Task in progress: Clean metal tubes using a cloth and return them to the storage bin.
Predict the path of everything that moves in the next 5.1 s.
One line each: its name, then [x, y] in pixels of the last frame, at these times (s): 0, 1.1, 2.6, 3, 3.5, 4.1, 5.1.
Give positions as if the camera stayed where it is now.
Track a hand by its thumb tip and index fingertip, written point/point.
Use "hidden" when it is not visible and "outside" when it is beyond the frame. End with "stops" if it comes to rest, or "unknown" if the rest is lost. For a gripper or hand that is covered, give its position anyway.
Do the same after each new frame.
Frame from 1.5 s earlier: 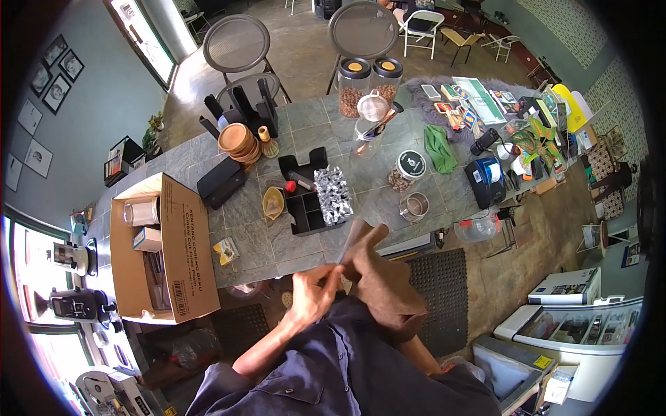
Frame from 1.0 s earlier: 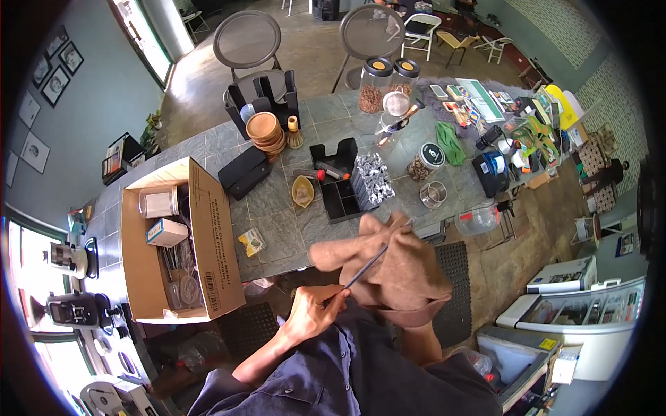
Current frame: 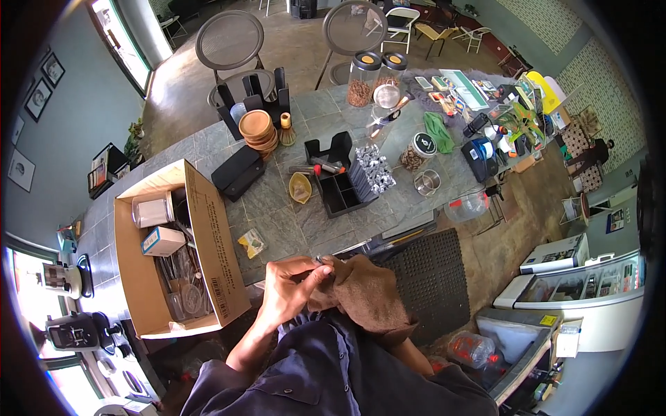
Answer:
brown cloth: [366, 297] [428, 262] [294, 316] [281, 320] [306, 313] [320, 310] [322, 317]
wrapped dark tube: [325, 264] [341, 167] hidden hidden hidden hidden hidden
wrapped dark tube: hidden hidden [187, 258] [263, 271] [295, 248] [309, 276] [305, 290]
left hand: [328, 270]/[327, 266] [345, 169]/[341, 155] [184, 289]/[187, 291] [254, 313]/[258, 309] [266, 304]/[279, 307] [281, 320]/[292, 320] [291, 316]/[276, 299]
right hand: [332, 282]/[343, 272] [393, 249]/[393, 219] [260, 311]/[247, 288] [248, 315]/[226, 281] [275, 311]/[269, 299] [292, 297]/[292, 274] [279, 305]/[288, 289]

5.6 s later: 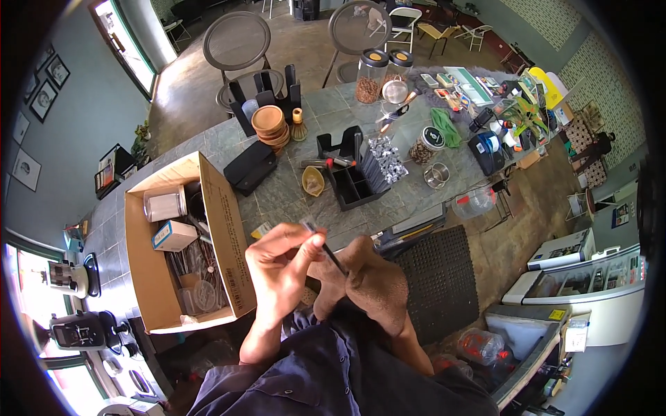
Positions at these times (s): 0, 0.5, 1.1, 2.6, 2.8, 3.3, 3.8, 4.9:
brown cloth: [370, 283] [409, 256] [400, 242] [321, 304] [321, 303] [319, 290] [337, 293] [343, 280]
wrapped dark tube: [325, 248] [359, 157] hidden hidden hidden hidden hidden hidden
wrapped dark tube: hidden hidden hidden hidden [186, 241] [240, 244] [330, 255] [328, 268]
left hand: [320, 236]/[323, 234] [354, 150]/[351, 146] [314, 209]/[298, 185] [176, 270]/[175, 270] [177, 266]/[174, 266] [236, 295]/[234, 282] [301, 311]/[300, 302] [303, 319]/[300, 317]
right hand: [336, 284]/[338, 262] [384, 252]/[392, 254] [380, 244]/[382, 233] [290, 305]/[276, 284] [293, 305]/[281, 292] [309, 279]/[293, 272] [298, 302]/[290, 278] [311, 279]/[316, 267]

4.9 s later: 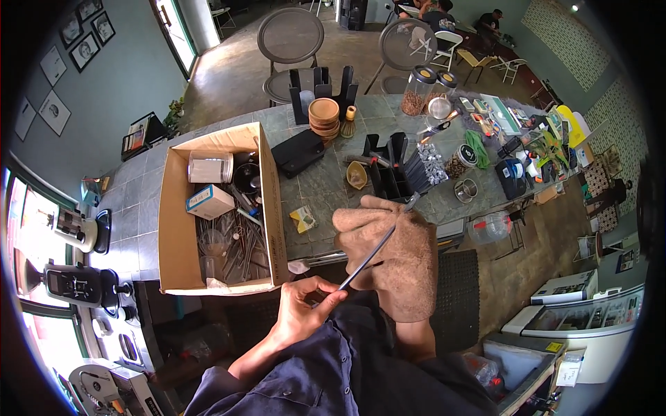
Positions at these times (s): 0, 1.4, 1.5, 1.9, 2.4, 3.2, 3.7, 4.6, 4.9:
brown cloth: [393, 255] [408, 273] [417, 271] [442, 253] [423, 241] [357, 286] [349, 284] [391, 259] [411, 240]
wrapped dark tube: [379, 244] [389, 193] [379, 156] [391, 159] hidden hidden hidden hidden hidden
wrapped dark tube: hidden hidden hidden hidden hidden hidden [222, 203] [380, 233] [385, 243]
left hand: [342, 294]/[339, 292] [382, 179]/[383, 178] [378, 150]/[380, 149] [396, 156]/[392, 154] [349, 206]/[342, 200] [219, 265]/[215, 263] [207, 264]/[210, 261] [344, 290]/[343, 289] [345, 294]/[344, 292]
right hand: [363, 252]/[373, 239] [388, 280]/[385, 261] [396, 273]/[395, 256] [426, 250]/[428, 239] [400, 244]/[403, 235] [328, 289]/[320, 272] [327, 297]/[322, 270] [347, 275]/[361, 250] [387, 234]/[383, 221]

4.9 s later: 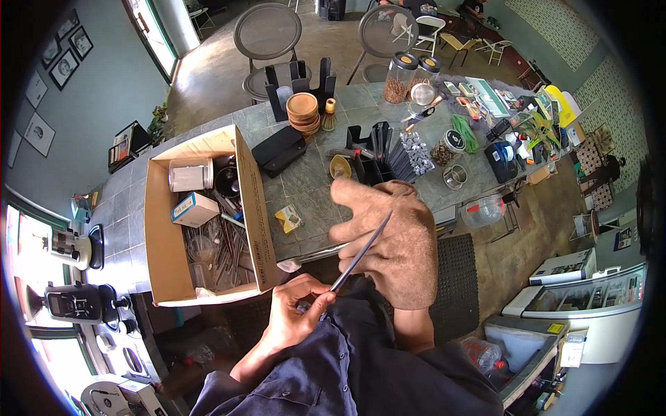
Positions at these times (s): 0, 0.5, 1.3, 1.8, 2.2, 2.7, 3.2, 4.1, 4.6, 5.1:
brown cloth: [393, 241] [373, 257] [390, 263] [432, 239] [430, 233] [405, 236] [349, 262] [326, 280] [331, 281] [373, 245]
wrapped dark tube: [368, 243] [361, 227] [359, 227] [368, 145] [379, 148] hidden hidden hidden hidden hidden
wrapped dark tube: hidden hidden hidden hidden hidden hidden hidden [223, 214] [324, 211] [351, 230]
left hand: [332, 296]/[331, 294] [337, 286]/[338, 283] [367, 230]/[365, 225] [356, 131]/[356, 130] [378, 149]/[373, 144] [318, 197]/[312, 186] [217, 270]/[207, 265] [219, 276]/[228, 278] [303, 282]/[310, 282] [320, 291]/[325, 288]
right hand: [365, 237]/[363, 222] [330, 248]/[332, 247] [372, 258]/[371, 250] [416, 245]/[412, 231] [418, 242]/[412, 220] [379, 243]/[376, 237] [321, 281]/[307, 253] [299, 293]/[290, 276] [299, 283]/[278, 247] [364, 202]/[343, 210]

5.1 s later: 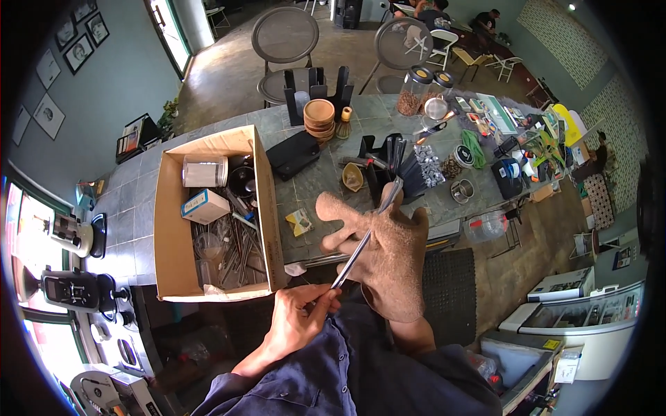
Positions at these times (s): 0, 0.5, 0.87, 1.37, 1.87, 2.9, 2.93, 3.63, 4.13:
brown cloth: [387, 252] [407, 226] [394, 252] [421, 243] [448, 241] [370, 267] [365, 267] [360, 290] [344, 284]
wrapped dark tube: [366, 236] [361, 225] [376, 239] [375, 208] [400, 150] hidden hidden hidden hidden
left hand: [333, 294]/[337, 291] [336, 285]/[339, 284] [353, 281]/[345, 266] [379, 198]/[377, 200] [397, 147]/[394, 145] [223, 246]/[217, 248] [226, 251]/[219, 252] [220, 270]/[213, 276] [297, 271]/[304, 276]
right hand: [381, 209]/[360, 216] [409, 203]/[390, 203] [370, 240]/[365, 223] [382, 236]/[389, 198] [416, 234]/[423, 215] [341, 283]/[336, 275] [337, 284]/[331, 276] [320, 313]/[314, 283] [320, 256]/[320, 244]

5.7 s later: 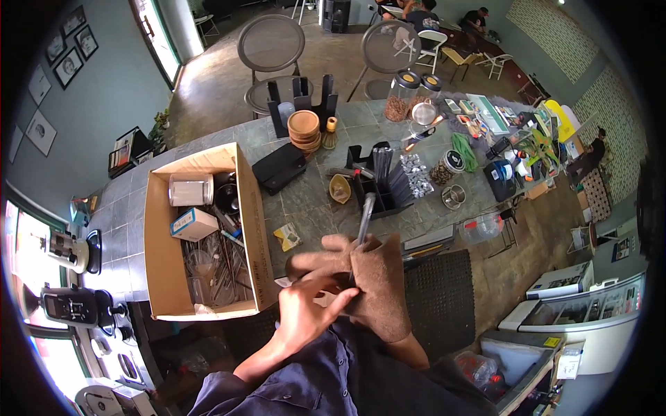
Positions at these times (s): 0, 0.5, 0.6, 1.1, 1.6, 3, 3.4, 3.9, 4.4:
brown cloth: [373, 281] [402, 273] [415, 267] [441, 255] [434, 249] [344, 309] [339, 307] [335, 304] [346, 304]
wrapped dark tube: [363, 231] [365, 232] [374, 221] [389, 159] hidden hidden hidden hidden hidden
wrapped dark tube: hidden hidden hidden hidden hidden hidden [220, 242] [320, 241] [323, 235]
left hand: [349, 290]/[336, 282] [373, 231]/[373, 230] [379, 210]/[378, 209] [385, 156]/[382, 153] [379, 182]/[360, 153] [235, 284]/[226, 291] [201, 283]/[208, 289] [303, 299]/[308, 311] [314, 300]/[318, 311]
right hand: [317, 290]/[318, 266] [382, 264]/[374, 248] [392, 255]/[385, 254] [419, 256]/[419, 245] [416, 251]/[409, 242] [319, 320]/[313, 292] [307, 307]/[294, 281] [294, 308]/[284, 265] [312, 293]/[298, 260]

